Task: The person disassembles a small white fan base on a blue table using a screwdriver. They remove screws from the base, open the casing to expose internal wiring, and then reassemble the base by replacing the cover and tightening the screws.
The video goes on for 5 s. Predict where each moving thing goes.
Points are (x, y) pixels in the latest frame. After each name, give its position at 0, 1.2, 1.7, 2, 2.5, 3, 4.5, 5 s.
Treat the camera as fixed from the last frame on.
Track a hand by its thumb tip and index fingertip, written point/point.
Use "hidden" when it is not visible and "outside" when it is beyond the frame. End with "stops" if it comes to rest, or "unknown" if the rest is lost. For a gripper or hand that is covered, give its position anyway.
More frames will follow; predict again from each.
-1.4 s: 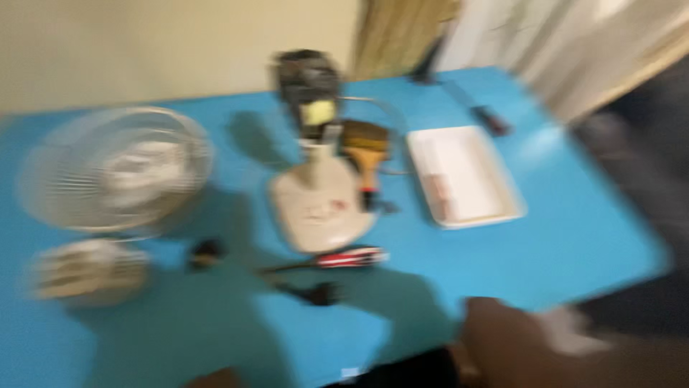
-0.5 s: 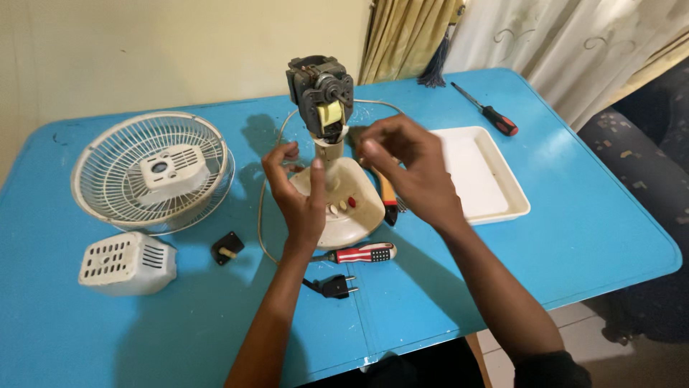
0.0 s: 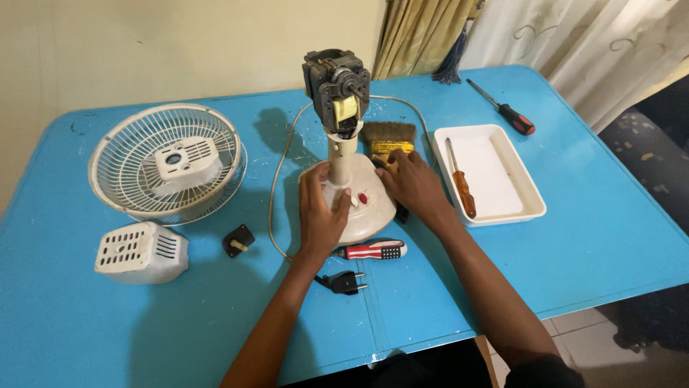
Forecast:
wide paintbrush with wooden handle: (392, 162) (387, 137) stops
left hand: (347, 190)/(327, 163) (347, 206)/(323, 162) (344, 199)/(339, 193) (332, 192)/(329, 187) (344, 204)/(334, 201) (346, 205)/(332, 205) (345, 212)/(335, 199) (346, 212)/(338, 200)
right hand: (379, 173)/(394, 157) (384, 166)/(384, 149) (350, 211)/(349, 191) (350, 223)/(352, 194) (352, 216)/(352, 195) (352, 217)/(342, 198) (352, 210)/(351, 191) (335, 166)/(326, 137)

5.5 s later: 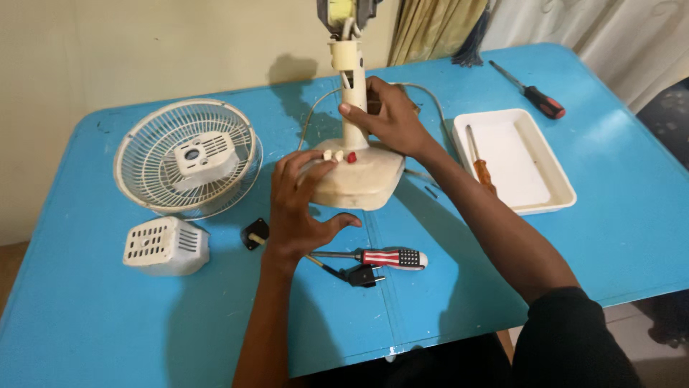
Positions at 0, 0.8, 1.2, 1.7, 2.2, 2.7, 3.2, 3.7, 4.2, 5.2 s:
white fan base with stem and exposed motor: (354, 127) (352, 138) (349, 142) (339, 150) (337, 150) (335, 148) (336, 148) (332, 140) (338, 140) (338, 141)
screwdriver with stars-and-stripes handle: (377, 258) (377, 258) (377, 258) (377, 258) (377, 258) (369, 258) (388, 223) (402, 215) (413, 207) (406, 202)
left hand: (359, 217)/(332, 169) (341, 185)/(322, 165) (337, 185)/(318, 168) (324, 180)/(307, 162) (324, 179)/(303, 158) (316, 174)/(289, 149) (311, 171)/(288, 146) (341, 151)/(337, 133) (371, 141)/(365, 114) (372, 140)/(367, 118)
right hand: (344, 113)/(350, 99) (339, 132)/(368, 125) (332, 124)/(365, 128) (333, 95)/(353, 120) (383, 82)/(377, 91) (381, 286)/(382, 250) (388, 229)/(395, 234) (402, 219)/(399, 230) (409, 209)/(415, 222) (402, 201)/(405, 219)

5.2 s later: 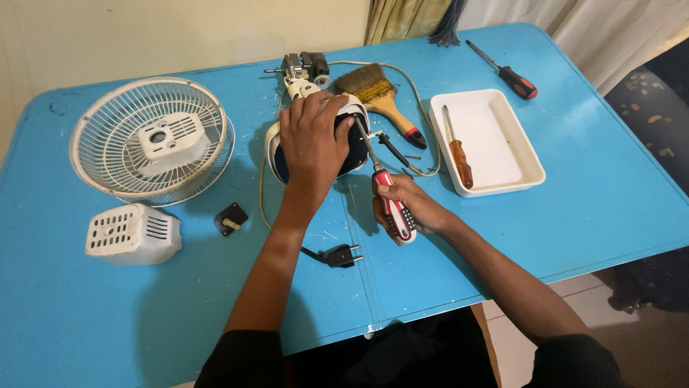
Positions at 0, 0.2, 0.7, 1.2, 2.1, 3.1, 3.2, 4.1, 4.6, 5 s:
screwdriver with stars-and-stripes handle: (385, 185) (389, 183) (391, 181) (400, 156) (407, 150) (411, 147) (411, 149) (416, 152) (410, 162) (416, 154)
right hand: (381, 184)/(384, 202) (387, 177)/(385, 194) (387, 161)/(373, 181) (389, 170)/(412, 158) (416, 179)/(410, 146) (420, 177)/(414, 147) (416, 170)/(416, 153) (430, 168)/(421, 150) (418, 174)/(423, 156) (428, 167)/(436, 153)

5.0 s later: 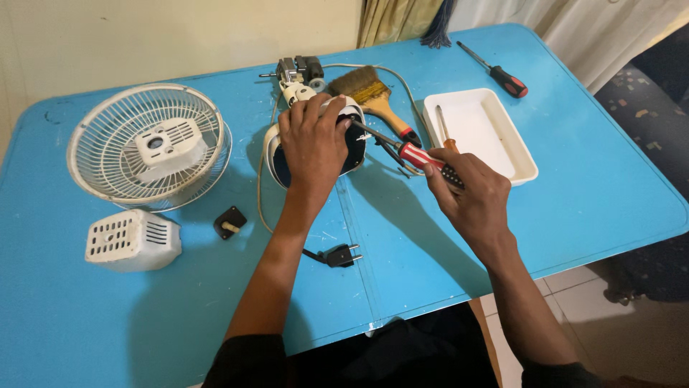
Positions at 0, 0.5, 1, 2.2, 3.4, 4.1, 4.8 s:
screwdriver with stars-and-stripes handle: (412, 154) (411, 151) (401, 154) (407, 153) (409, 156) (421, 164) (406, 182)
left hand: (348, 123)/(342, 99) (348, 124)/(342, 100) (349, 124)/(341, 98) (349, 123)/(342, 98) (347, 125)/(346, 99) (349, 125)/(359, 118) (349, 122)/(353, 117)
right hand: (425, 166)/(432, 152) (425, 163)/(433, 150) (405, 188)/(426, 142) (418, 168)/(423, 147) (421, 172)/(425, 154) (435, 172)/(440, 160) (414, 187)/(418, 177)

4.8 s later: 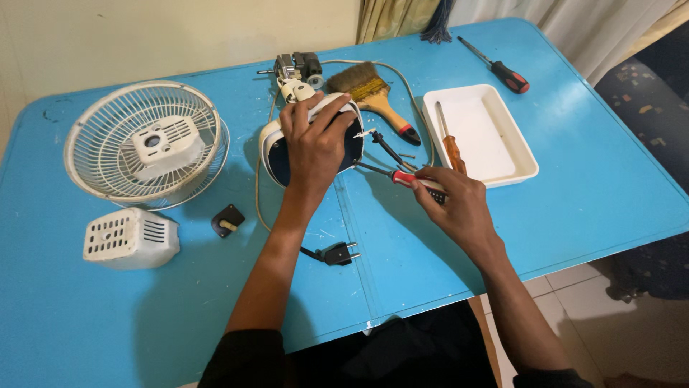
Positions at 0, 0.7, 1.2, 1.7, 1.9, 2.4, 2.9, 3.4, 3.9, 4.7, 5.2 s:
screwdriver with stars-and-stripes handle: (405, 179) (400, 193) (398, 203) (391, 196) (402, 195) (395, 191) (404, 186) stops
left hand: (348, 119)/(351, 113) (356, 147)/(344, 87) stops
right hand: (414, 184)/(418, 173) (411, 204)/(414, 190) (396, 194)/(376, 202) (390, 199)/(392, 183) (414, 182)/(391, 179) (391, 205)/(384, 180) (412, 181)/(389, 173) (406, 189)/(408, 165) (409, 190)/(401, 187) (421, 182)/(420, 167) (423, 184)/(417, 176)

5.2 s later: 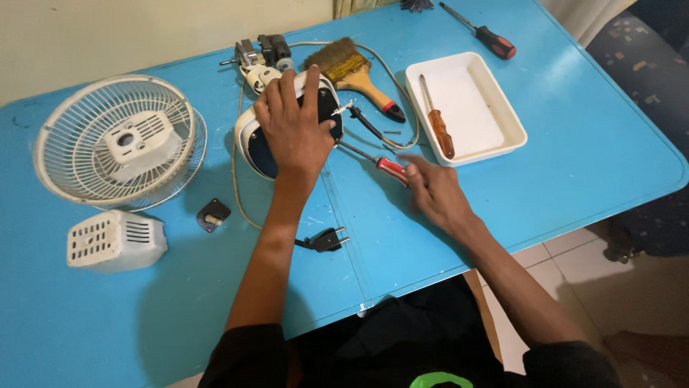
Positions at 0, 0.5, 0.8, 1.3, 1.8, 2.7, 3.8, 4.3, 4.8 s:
right hand: (407, 166)/(402, 158) (397, 180)/(400, 160) (405, 171)/(403, 162) (416, 161)/(409, 160) (404, 176)/(409, 157) (404, 177)/(410, 157) (397, 184)/(405, 152) stops

